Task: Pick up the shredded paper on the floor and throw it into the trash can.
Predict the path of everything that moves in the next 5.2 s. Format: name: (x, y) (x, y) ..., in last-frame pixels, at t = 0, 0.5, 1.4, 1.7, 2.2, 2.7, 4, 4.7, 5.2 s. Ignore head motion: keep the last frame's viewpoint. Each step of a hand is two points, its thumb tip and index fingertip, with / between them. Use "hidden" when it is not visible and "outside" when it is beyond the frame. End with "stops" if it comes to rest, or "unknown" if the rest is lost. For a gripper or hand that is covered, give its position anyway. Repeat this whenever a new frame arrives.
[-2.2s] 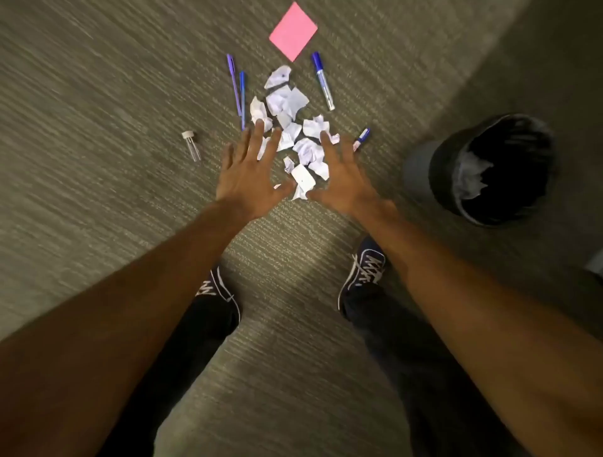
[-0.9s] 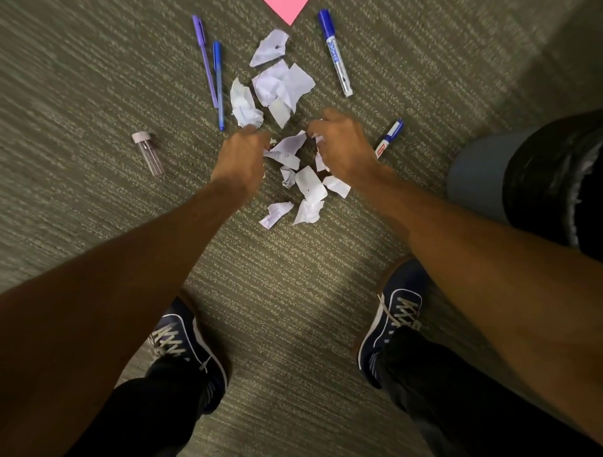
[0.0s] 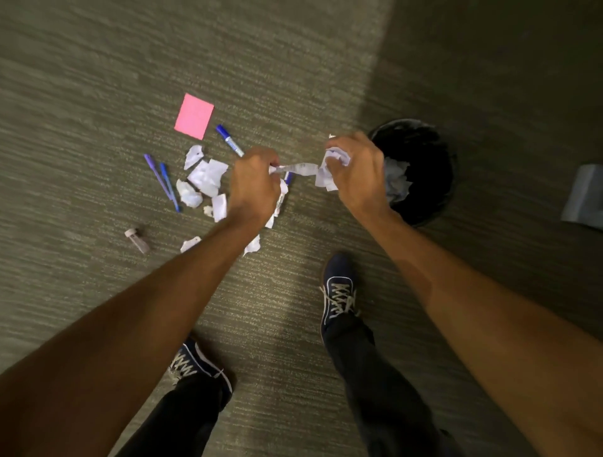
bunch of white paper scraps: (318, 169) (400, 184) (379, 184) (379, 184) (379, 184) (379, 184) (379, 184) (379, 184) hidden
bunch of white paper scraps: (251, 243) (251, 243) (251, 243) (251, 243) (251, 243) (251, 243) (225, 226) (290, 181) (386, 176)
left hand: (269, 171)/(275, 163) (378, 179)/(382, 176) (363, 189)/(346, 146) (279, 232)/(253, 188) (232, 283)/(199, 239) (233, 267)/(206, 231) (200, 244)/(202, 229) (258, 203)/(269, 190) (376, 188)/(391, 168)
right hand: (338, 158)/(328, 152) (423, 178)/(417, 177) (408, 173)/(410, 150) (317, 204)/(321, 175) (239, 276)/(231, 217) (252, 261)/(232, 215) (233, 224)/(222, 217) (314, 197)/(299, 178) (418, 191)/(408, 171)

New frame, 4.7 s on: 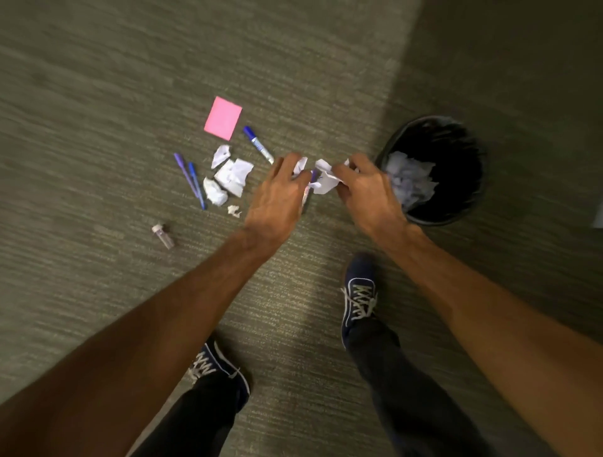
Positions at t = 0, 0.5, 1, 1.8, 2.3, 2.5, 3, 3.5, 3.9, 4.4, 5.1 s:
bunch of white paper scraps: (318, 176) (420, 172) (415, 172) (417, 181) stops
bunch of crumpled white paper scraps: (228, 176) (228, 176) (228, 176) (228, 176) (228, 176) (228, 176) (228, 176) (228, 176) (224, 179) (230, 188) (246, 179)
left hand: (290, 192)/(301, 180) (407, 181)/(422, 162) (428, 177)/(431, 152) (336, 189)/(318, 152) (253, 254)/(227, 203) (246, 264)/(235, 214) (244, 245)/(238, 206) (228, 231)/(229, 216) (226, 209)/(228, 194) (222, 205)/(225, 191) (225, 197)/(225, 186)
right hand: (346, 188)/(331, 169) (449, 184)/(438, 166) (424, 188)/(432, 161) (381, 167)/(381, 138) (272, 217)/(260, 169) (267, 222)/(247, 178) (255, 210)/(243, 178) (252, 203)/(238, 171) (237, 204)/(209, 161) (236, 182)/(223, 178) (253, 180)/(246, 177)

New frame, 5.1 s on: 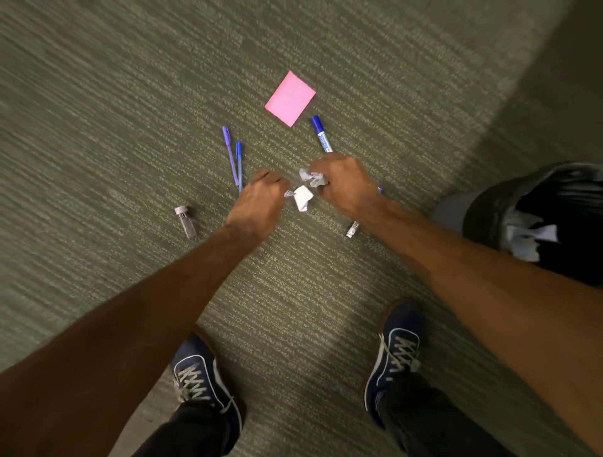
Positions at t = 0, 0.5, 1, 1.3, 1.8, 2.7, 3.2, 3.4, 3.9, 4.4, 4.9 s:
bunch of crumpled white paper scraps: (309, 180) (481, 194) (571, 251) (552, 249) (525, 238) stops
small white paper scrap: (302, 198) (302, 198) (302, 198) (302, 198) (302, 198) (302, 198) (303, 203) (349, 200) (558, 239) hidden hidden
left hand: (280, 197)/(283, 184) (439, 196)/(443, 193) (550, 260)/(569, 237) (549, 262)/(574, 229) (464, 210)/(435, 153) (277, 223)/(268, 183) (284, 220)/(272, 175) (302, 221)/(291, 168) (389, 240)/(383, 175) (448, 239)/(434, 177) (397, 235)/(381, 174)
right hand: (321, 185)/(313, 179) (500, 190)/(493, 199) (583, 264)/(584, 243) (555, 255)/(556, 237) (547, 234)/(537, 217) (293, 217)/(298, 191) (308, 208)/(304, 198) (348, 207)/(345, 189) (558, 245)/(578, 228) (556, 229)/(580, 203) (478, 220)/(475, 197)

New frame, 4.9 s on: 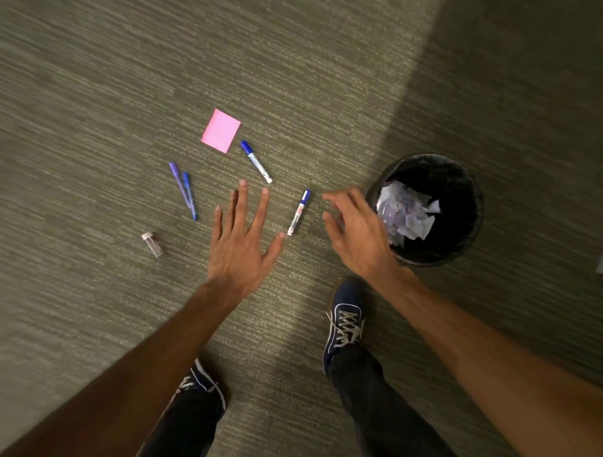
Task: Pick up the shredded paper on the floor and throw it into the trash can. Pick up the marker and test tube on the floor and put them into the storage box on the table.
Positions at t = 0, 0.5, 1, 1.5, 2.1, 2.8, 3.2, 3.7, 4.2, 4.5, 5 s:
white marker with blue cap: (256, 162) (256, 162) (252, 158) (234, 200) (162, 236) (117, 268) (104, 271) outside hidden hidden hidden
white and blue marker with red label: (299, 212) (299, 212) (296, 209) (260, 195) (176, 242) (128, 267) (116, 269) (4, 252) hidden hidden hidden
clear test tube with pink cap: (153, 244) (153, 244) (153, 244) (153, 244) (153, 244) (153, 244) (140, 239) (45, 205) hidden hidden hidden
left hand: (281, 232)/(261, 190) (271, 189)/(244, 174) (260, 166)/(247, 162) (244, 202)/(245, 200) (172, 233)/(177, 227) (134, 269)/(131, 259) (117, 272)/(120, 262) (12, 259)/(13, 237) unknown
right hand: (329, 213)/(326, 197) (290, 211)/(302, 201) (298, 211)/(304, 189) (262, 198)/(260, 177) (175, 241)/(172, 236) (146, 256)/(147, 232) (139, 248)/(137, 225) (36, 230)/(25, 175) unknown

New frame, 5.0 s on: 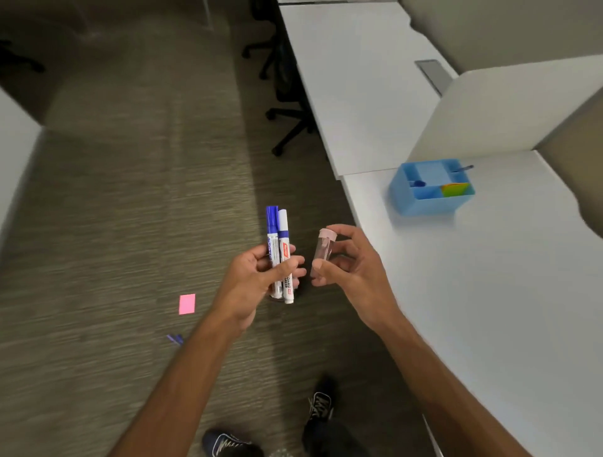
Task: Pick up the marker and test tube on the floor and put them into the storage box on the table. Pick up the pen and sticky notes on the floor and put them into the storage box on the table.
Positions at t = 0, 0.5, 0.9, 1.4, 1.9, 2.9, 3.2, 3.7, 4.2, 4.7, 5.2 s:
white marker with blue cap: (274, 252) (379, 213) (419, 167) (421, 161) (414, 163) (422, 161) (421, 163) (433, 159) (418, 173) (411, 181) (411, 181)
white and blue marker with red label: (285, 256) (392, 218) (431, 170) (429, 160) (422, 162) (429, 162) (426, 165) (432, 161) (417, 174) (412, 183) (412, 183)
clear test tube with pink cap: (322, 253) (433, 223) (466, 182) (480, 176) (461, 181) hidden hidden hidden (454, 180) stops
left hand: (297, 264)/(290, 249) (410, 223)/(399, 213) (446, 170)/(440, 162) (442, 159)/(439, 155) (435, 159)/(431, 156) (437, 162)/(435, 161) (431, 163)/(427, 162) (410, 152)/(399, 142) (398, 165)/(386, 142) (391, 166)/(381, 142) (367, 188)/(352, 161)
right hand: (315, 264)/(326, 232) (438, 213)/(454, 202) (464, 177)/(481, 167) (482, 172)/(491, 172) (468, 171)/(470, 175) (440, 134)/(439, 127) (443, 145)/(441, 143) (447, 152)/(451, 147) (425, 164)/(427, 164) (418, 171)/(425, 168) (397, 187)/(408, 162)

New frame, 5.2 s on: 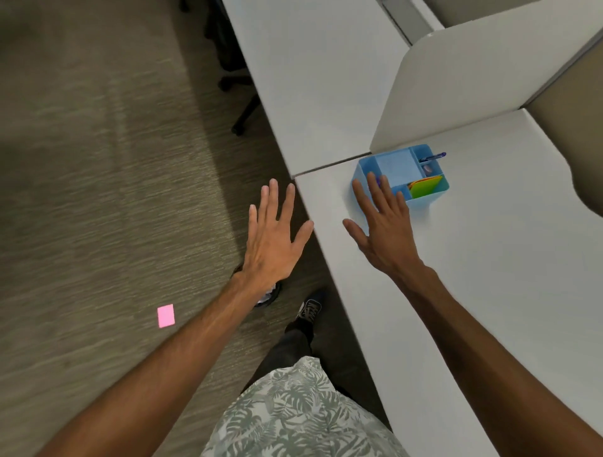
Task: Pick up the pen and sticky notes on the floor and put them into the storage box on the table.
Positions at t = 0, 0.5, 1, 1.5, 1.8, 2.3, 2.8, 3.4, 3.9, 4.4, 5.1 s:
pair of purple and blue pens: hidden (164, 358) (164, 358) (164, 358) (164, 358) (164, 358) (164, 354) (164, 353) (149, 351) (94, 343) (14, 327)
pink sticky note pad: (166, 316) (166, 316) (166, 316) (166, 316) (166, 316) (166, 316) (166, 314) (167, 313) (156, 313) (118, 307) (104, 282)
left hand: (308, 222)/(288, 186) (199, 309)/(162, 280) (30, 399)/outside (17, 402)/outside (74, 382)/(47, 378) (156, 354)/(131, 353) (172, 353)/(155, 357) (166, 357)/(153, 359) (153, 354)/(151, 352) (100, 344)/(99, 338) (33, 328)/(21, 314)
right hand: (346, 216)/(359, 179) (248, 279)/(248, 238) (102, 346)/(86, 311) (61, 363)/(49, 336) (101, 347)/(90, 327) (155, 325)/(147, 314) (165, 319)/(161, 303) (167, 314)/(166, 307) (157, 313)/(155, 309) (119, 306)/(117, 300) (102, 292)/(102, 280)

